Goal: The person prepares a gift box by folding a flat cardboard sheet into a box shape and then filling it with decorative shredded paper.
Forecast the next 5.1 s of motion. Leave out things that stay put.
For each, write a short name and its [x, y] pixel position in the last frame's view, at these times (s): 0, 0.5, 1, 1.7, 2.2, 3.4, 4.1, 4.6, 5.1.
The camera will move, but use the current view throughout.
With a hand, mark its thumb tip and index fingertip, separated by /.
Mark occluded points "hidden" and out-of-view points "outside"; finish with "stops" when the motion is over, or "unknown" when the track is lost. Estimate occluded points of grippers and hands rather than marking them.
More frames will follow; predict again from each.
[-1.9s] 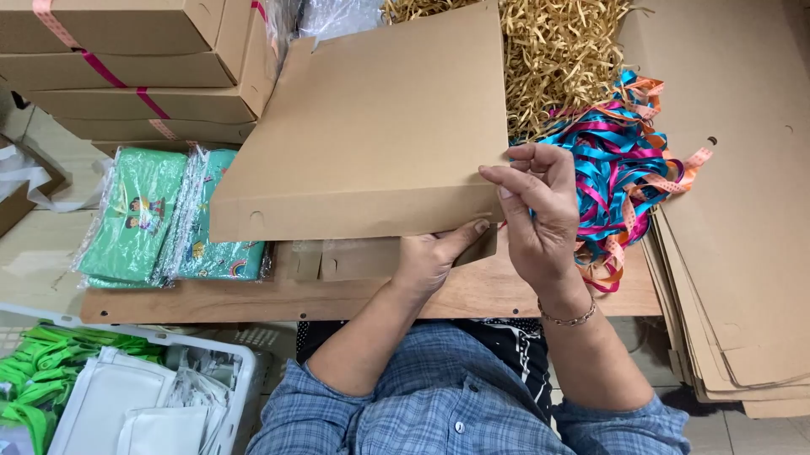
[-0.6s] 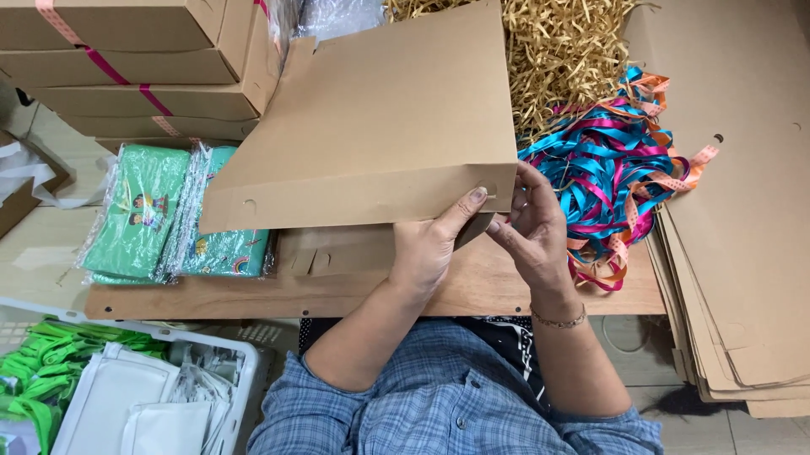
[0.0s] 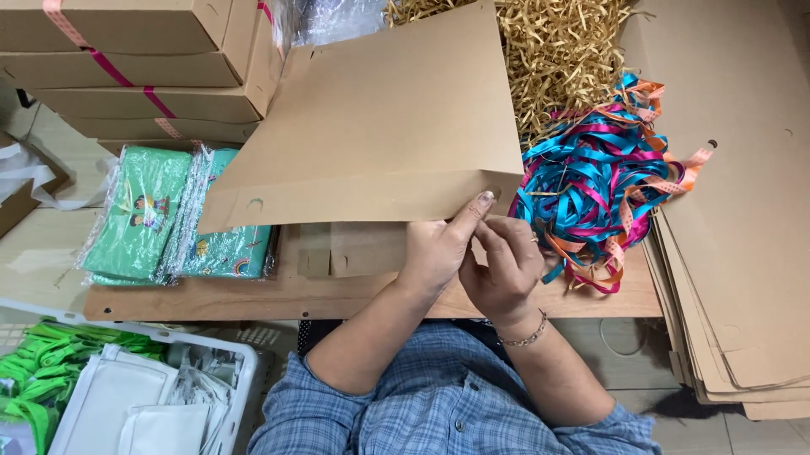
brown cardboard box blank: [380, 121] [385, 123] [391, 122] [387, 120] [387, 127] [394, 141] [463, 146] [470, 156] [469, 181]
left hand: [492, 198]/[479, 182] [498, 199]/[487, 179] [470, 215]/[461, 192] [447, 203]/[443, 193] [423, 210]/[407, 209] [406, 260]/[399, 245] [387, 271]/[352, 252] [350, 284]/[351, 229] [375, 218]/[357, 194]
right hand: [467, 226]/[472, 226] [460, 226]/[467, 215] [454, 230]/[457, 216] [462, 212]/[515, 128] [463, 227]/[541, 138] [492, 206]/[508, 176] [577, 227]/[583, 198] [597, 218]/[602, 186] [646, 188]/[604, 155]

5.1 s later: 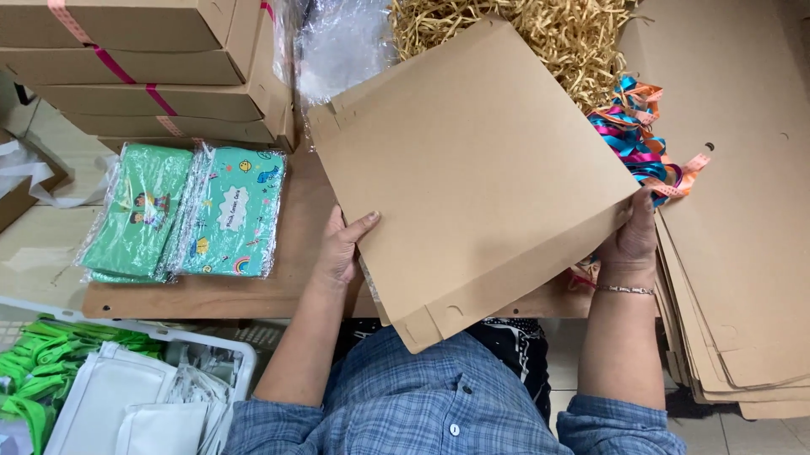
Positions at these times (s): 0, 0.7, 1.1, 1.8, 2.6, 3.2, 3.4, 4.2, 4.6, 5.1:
brown cardboard box blank: [471, 181] [474, 181] [472, 176] [471, 176] [520, 163] [511, 154] [500, 168] [453, 215] [445, 215] [452, 213]
left hand: [376, 216]/[359, 192] [398, 233]/[375, 212] [404, 238]/[377, 216] [412, 243]/[381, 232] [364, 211]/[325, 208] [370, 63]/[400, 61] [347, 85]/[375, 75] [338, 129]/[346, 141] [321, 120]/[333, 135] [337, 137]/[329, 108]
right hand: [646, 189]/[605, 156] [674, 175]/[627, 158] [643, 162]/[608, 151] [636, 165]/[634, 157] [645, 145]/[675, 136] [634, 94]/[625, 80] [608, 88]/[597, 86] [480, 130]/[501, 95] [320, 168]/[358, 93] [379, 139]/[368, 122]

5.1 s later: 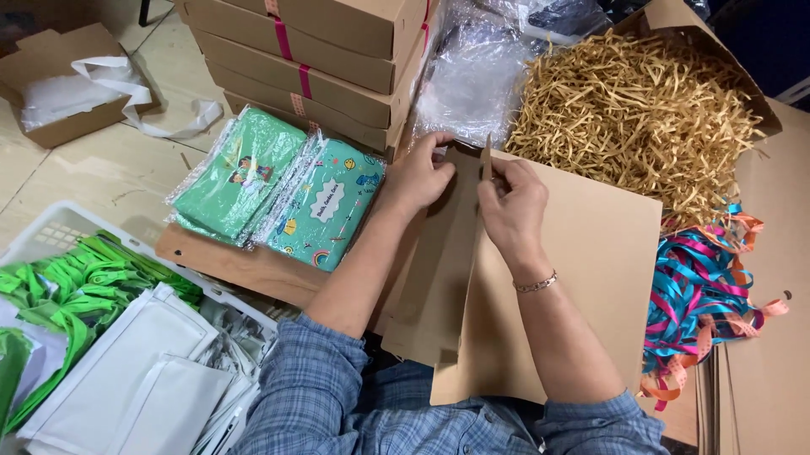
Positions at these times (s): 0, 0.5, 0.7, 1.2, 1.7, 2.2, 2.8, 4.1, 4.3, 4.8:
brown cardboard box blank: [538, 278] [538, 281] [540, 284] [548, 291] [552, 294] [558, 293] [549, 292] [538, 286] [533, 280] [545, 235]
left hand: [450, 168]/[451, 138] [466, 167]/[468, 159] [471, 162]/[463, 174] [484, 168]/[480, 173] [491, 170]/[483, 176] [501, 176]/[493, 178] [484, 172]/[471, 176] [473, 163]/[464, 172] [467, 153]/[457, 154] [418, 143]/[420, 139]
right hand: [490, 184]/[487, 165] [500, 185]/[497, 162] [501, 194]/[499, 170] [498, 202]/[495, 175] [516, 203]/[516, 175] [508, 192]/[512, 172] [493, 204]/[492, 192] [637, 369]/[630, 371] [626, 366]/[628, 359] [698, 380]/[749, 380]

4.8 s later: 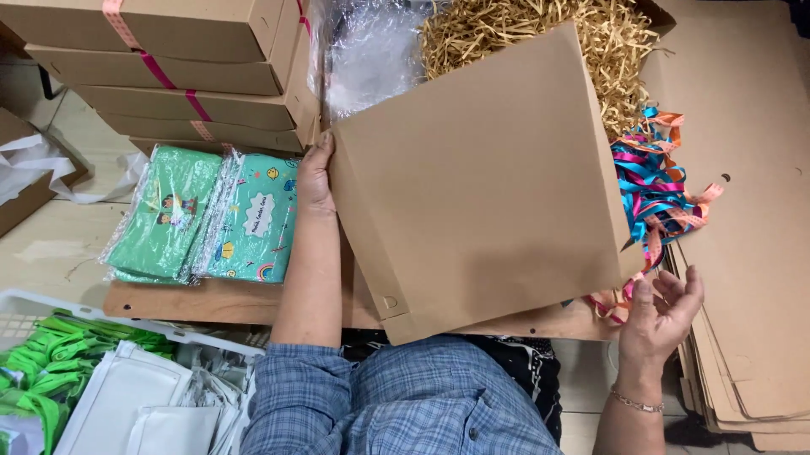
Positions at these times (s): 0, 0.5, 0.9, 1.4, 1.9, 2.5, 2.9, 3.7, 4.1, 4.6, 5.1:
brown cardboard box blank: [478, 190] [504, 143] [539, 136] [553, 132] [553, 133] [561, 133] [564, 135] [570, 134] [569, 136] [571, 140] [576, 140]
left hand: [330, 136]/[333, 132] [330, 145]/[334, 144] [355, 172]/[344, 161] [408, 205]/[419, 179] [430, 209]/[425, 178] [429, 176]/[426, 177] [454, 211]/[437, 171] [454, 215]/[452, 197] [464, 199]/[452, 205] [474, 193]/[464, 197] [471, 194]/[458, 191]
right hand: [645, 283]/[692, 269] [562, 247]/[610, 200] [627, 176]/[661, 129] [454, 248]/[479, 185] [471, 175]/[473, 160] [469, 177]/[470, 171] [469, 171]/[469, 164] [468, 182]/[465, 176] [473, 192]/[478, 184] [478, 201]/[479, 196] [497, 195]/[492, 197]

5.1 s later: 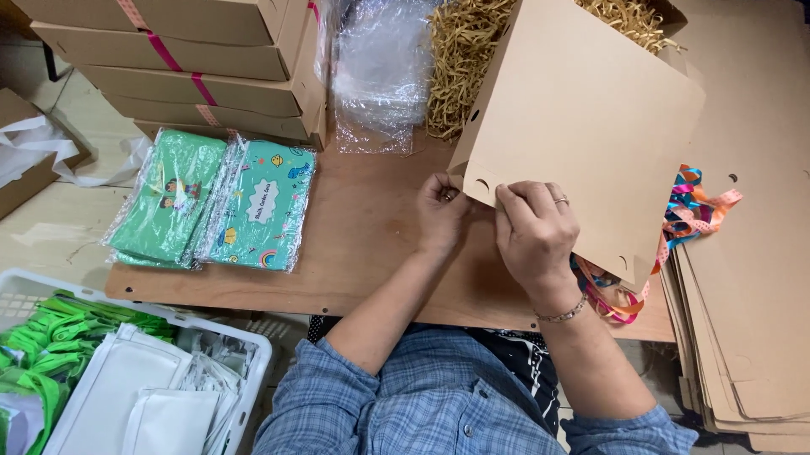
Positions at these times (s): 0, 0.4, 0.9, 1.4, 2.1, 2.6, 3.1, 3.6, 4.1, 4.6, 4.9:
left hand: [476, 189]/[463, 186] [483, 169]/[472, 172] [474, 178]/[467, 177] [489, 164]/[478, 167] [486, 190]/[479, 174] [479, 192]/[469, 177] [485, 192]/[474, 179] [479, 197]/[469, 186] [487, 196]/[477, 186] stops
right hand: [503, 190]/[498, 192] [493, 178]/[490, 179] [486, 183]/[485, 181] [499, 165]/[503, 164] [472, 181]/[480, 181] [464, 186]/[472, 185] [487, 182]/[483, 189] [476, 186]/[477, 191] [491, 186]/[489, 192] [488, 188]/[488, 194] [483, 186]/[489, 190]

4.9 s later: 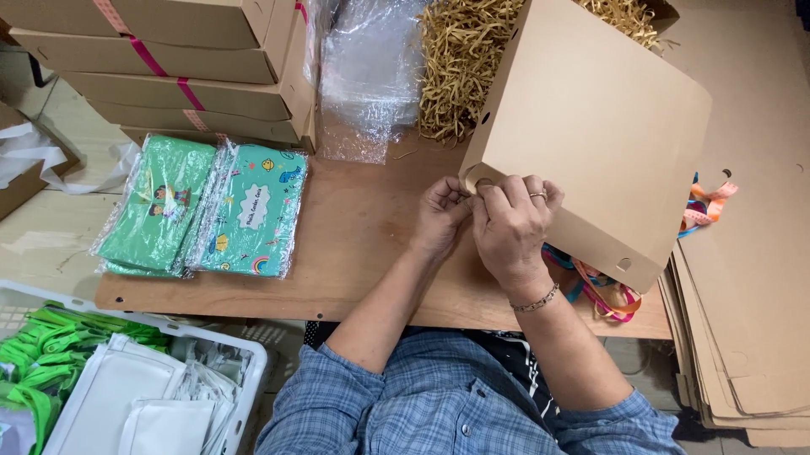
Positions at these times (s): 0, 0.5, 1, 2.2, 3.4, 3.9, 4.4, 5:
brown cardboard box blank: [589, 134] [589, 136] [590, 137] [595, 138] [551, 165] [542, 164] [475, 186] [464, 199]
left hand: [484, 199]/[473, 188] [480, 197]/[470, 181] [480, 200]/[472, 179] [468, 183]/[463, 185] [428, 164]/[419, 177] [460, 158]/[411, 156] [379, 126]/[364, 116] [379, 147]/[337, 142]
right hand: [476, 188]/[482, 192] [474, 188]/[479, 189] [472, 187]/[480, 191] [496, 197]/[498, 202] [682, 213]/[676, 222] [649, 209]/[653, 209] [644, 222]/[645, 217] [596, 251]/[594, 243]

